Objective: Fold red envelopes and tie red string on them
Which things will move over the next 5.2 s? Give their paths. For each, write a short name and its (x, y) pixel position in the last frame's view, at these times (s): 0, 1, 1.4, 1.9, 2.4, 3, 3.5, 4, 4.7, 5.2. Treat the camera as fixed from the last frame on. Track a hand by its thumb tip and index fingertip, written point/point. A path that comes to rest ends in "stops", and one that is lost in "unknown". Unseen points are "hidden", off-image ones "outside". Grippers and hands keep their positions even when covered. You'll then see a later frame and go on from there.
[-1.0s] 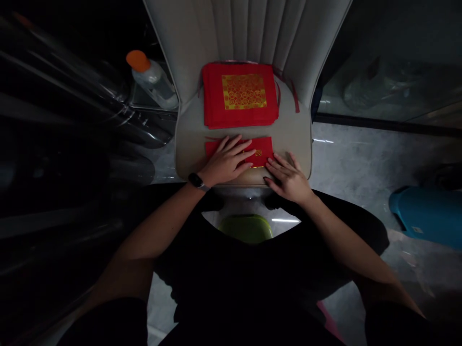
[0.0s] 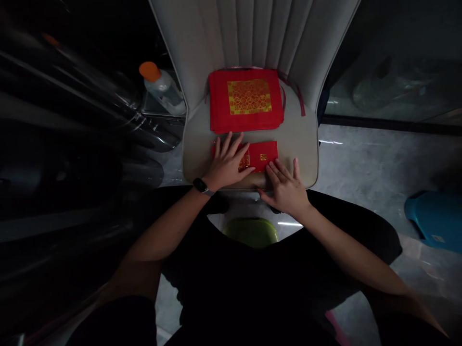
left hand: (251, 168)/(251, 143) (251, 168)/(249, 142) (252, 167)/(262, 155) (248, 157)/(248, 143) (233, 136)/(235, 146) (228, 149)/(230, 148) (229, 162)/(233, 164) (230, 177)/(234, 177) (224, 170)/(221, 165) (218, 175)/(215, 168)
right hand: (258, 189)/(262, 164) (279, 184)/(282, 167) (272, 166)/(272, 163) (265, 167)/(266, 160) (234, 179)/(236, 161) (244, 179)/(242, 145) (233, 170)/(240, 142) (240, 170)/(245, 145) (230, 181)/(225, 163) (228, 186)/(224, 164)

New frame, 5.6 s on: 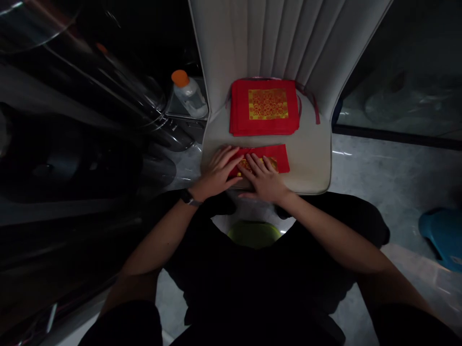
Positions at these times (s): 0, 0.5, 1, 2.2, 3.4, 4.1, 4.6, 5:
left hand: (239, 177)/(243, 159) (245, 173)/(248, 159) (251, 163)/(257, 162) (271, 166)/(264, 166) (270, 169)/(271, 161) (256, 159)/(271, 149) (263, 164)/(269, 165) (263, 160)/(270, 157)
right hand: (240, 193)/(238, 164) (274, 155)/(277, 140) (277, 152)/(281, 141) (285, 138)/(294, 139) (278, 149)/(282, 154) (277, 168)/(267, 164) (281, 168)/(270, 162) (282, 172)/(270, 164)

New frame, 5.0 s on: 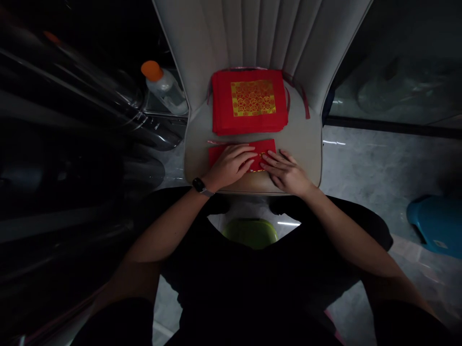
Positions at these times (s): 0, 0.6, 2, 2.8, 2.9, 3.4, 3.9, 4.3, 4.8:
left hand: (250, 162)/(258, 158) (251, 167)/(258, 154) (253, 170)/(258, 149) (249, 169)/(254, 147) (249, 168)/(252, 145) (248, 169)/(248, 146) (252, 170)/(248, 145) stops
right hand: (271, 173)/(258, 165) (272, 174)/(258, 166) (263, 189)/(258, 167) (252, 188)/(250, 162) (247, 191)/(248, 162) (243, 191)/(247, 157) (255, 198)/(265, 164) (286, 159)/(281, 152) (262, 162)/(260, 150)

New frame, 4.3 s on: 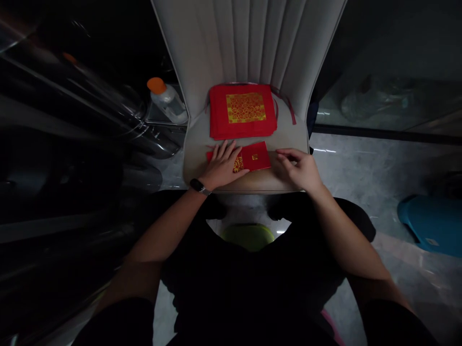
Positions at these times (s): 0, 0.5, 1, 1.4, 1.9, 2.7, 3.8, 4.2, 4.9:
left hand: (247, 171)/(242, 147) (247, 172)/(242, 146) (234, 161)/(235, 163) (246, 173)/(244, 170) (239, 185)/(241, 185) (215, 175)/(214, 172) (236, 172)/(232, 166) (240, 177)/(237, 155) (234, 168)/(241, 162)
right hand: (276, 158)/(272, 154) (255, 164)/(253, 153) (246, 165)/(241, 154) (245, 157)/(247, 152) (238, 153)/(235, 164) (228, 180)/(224, 162) (250, 148)/(251, 132) (255, 154)/(255, 143) (258, 150)/(258, 144)

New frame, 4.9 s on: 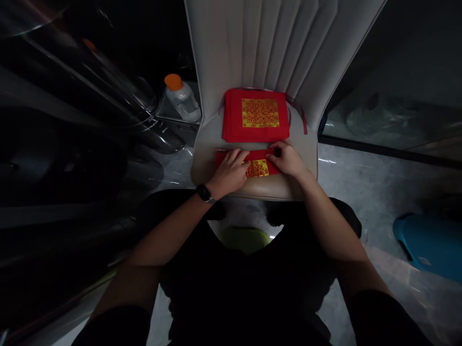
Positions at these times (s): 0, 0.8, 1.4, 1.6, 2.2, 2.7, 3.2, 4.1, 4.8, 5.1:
left hand: (245, 170)/(251, 165) (257, 174)/(258, 166) (251, 166)/(258, 148) (253, 169)/(264, 163) (254, 169)/(257, 170) (250, 167)/(258, 166) (254, 169)/(261, 162) (258, 173)/(262, 160) stops
right hand: (269, 155)/(269, 149) (277, 140)/(278, 159) (268, 169)/(259, 162) (267, 174)/(258, 164) (270, 176)/(256, 167) (269, 177)/(254, 171) (269, 179)/(254, 173) (269, 189)/(262, 173) (282, 175)/(278, 165) (280, 175)/(274, 170)

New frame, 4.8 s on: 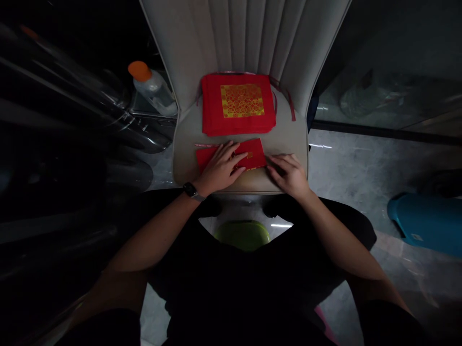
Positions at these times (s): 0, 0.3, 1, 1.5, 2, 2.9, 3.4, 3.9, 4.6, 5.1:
right hand: (267, 168)/(263, 158) (266, 169)/(261, 164) (268, 170)/(261, 158) (262, 175)/(258, 163) (262, 175)/(259, 163) (267, 173)/(267, 166) (249, 188)/(246, 165) (240, 181)/(240, 159) (248, 192)/(255, 160) (269, 175)/(268, 162)

